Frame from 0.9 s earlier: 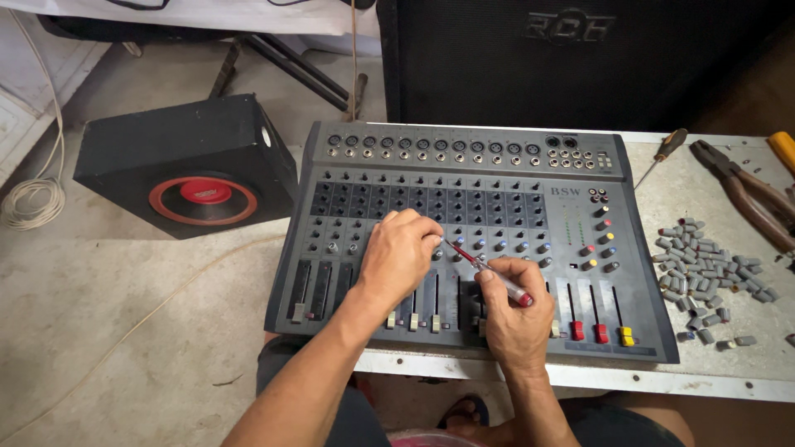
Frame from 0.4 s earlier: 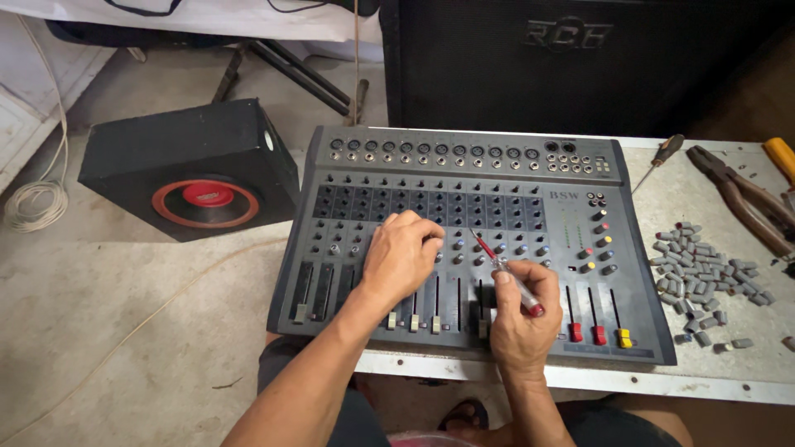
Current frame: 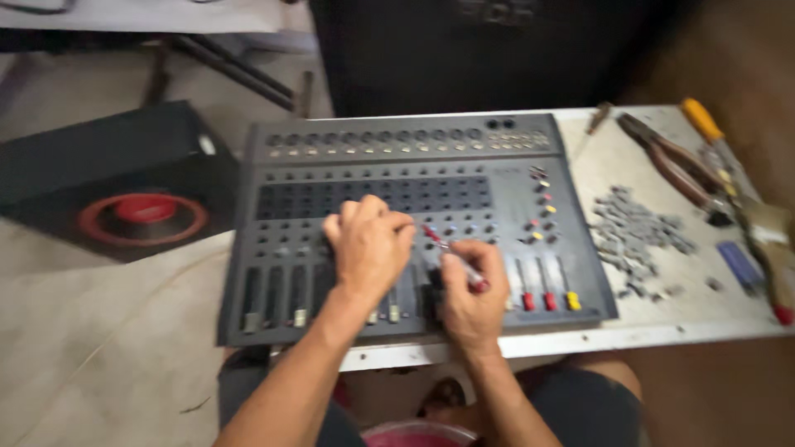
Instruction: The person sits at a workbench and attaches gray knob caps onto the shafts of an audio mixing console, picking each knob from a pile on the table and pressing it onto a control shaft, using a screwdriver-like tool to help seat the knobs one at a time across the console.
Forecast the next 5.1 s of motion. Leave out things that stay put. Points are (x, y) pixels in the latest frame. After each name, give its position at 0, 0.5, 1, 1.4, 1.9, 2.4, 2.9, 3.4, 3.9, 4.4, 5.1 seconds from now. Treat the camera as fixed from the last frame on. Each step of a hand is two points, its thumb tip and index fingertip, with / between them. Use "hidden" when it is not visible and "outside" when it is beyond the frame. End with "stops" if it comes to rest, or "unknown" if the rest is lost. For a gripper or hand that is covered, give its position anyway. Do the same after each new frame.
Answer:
red and clear tester screwdriver: (456, 258) (538, 262) (539, 274) (606, 303) (634, 319) (642, 309) (647, 306) (519, 255) (423, 264) (432, 264) (424, 271)
gray knob cap: hidden hidden hidden hidden hidden hidden hidden (405, 248) (361, 241) (359, 246) (351, 252)
left hand: (411, 229)/(409, 226) (412, 231)/(407, 231) (405, 229)/(402, 230) (486, 262)/(479, 256) (612, 287)/(608, 278) (611, 278)/(603, 276) (625, 274)/(623, 268) (408, 256)/(402, 245) (365, 248)/(363, 247) (354, 252)/(352, 241) (340, 249)/(351, 240)
right hand: (451, 257)/(457, 249) (542, 265)/(547, 252) (531, 282)/(537, 267) (583, 302)/(595, 288) (585, 308)/(628, 310) (590, 297)/(623, 305) (601, 293)/(632, 301) (521, 273)/(517, 251) (432, 268)/(431, 255) (444, 268)/(434, 254) (440, 276)/(428, 263)

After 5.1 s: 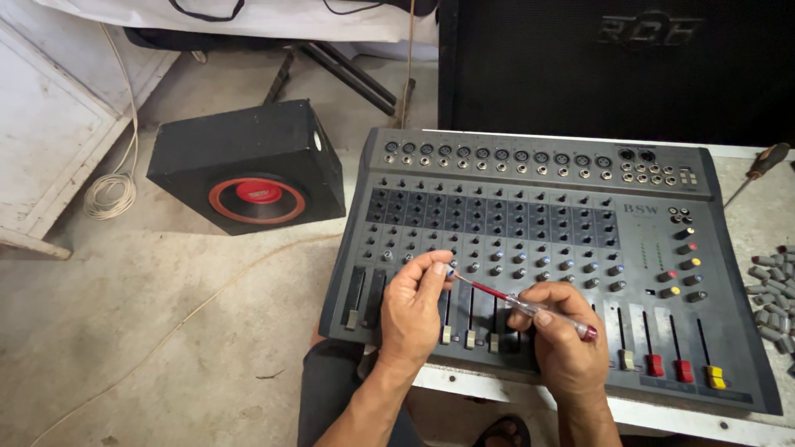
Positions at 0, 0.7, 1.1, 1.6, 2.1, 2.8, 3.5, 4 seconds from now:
left hand: (439, 265)/(450, 257) (462, 286)/(463, 269) (456, 278)/(455, 262) (455, 274)/(454, 263) (458, 278)/(458, 262) (457, 278)/(460, 259) (456, 272)/(456, 259) (454, 272)/(446, 264)
right hand: (542, 314)/(529, 297) (532, 306)/(530, 293) (523, 312)/(527, 298) (523, 314)/(527, 299) (524, 312)/(530, 297) (523, 313)/(530, 297) (513, 318)/(520, 304) (521, 317)/(527, 303)

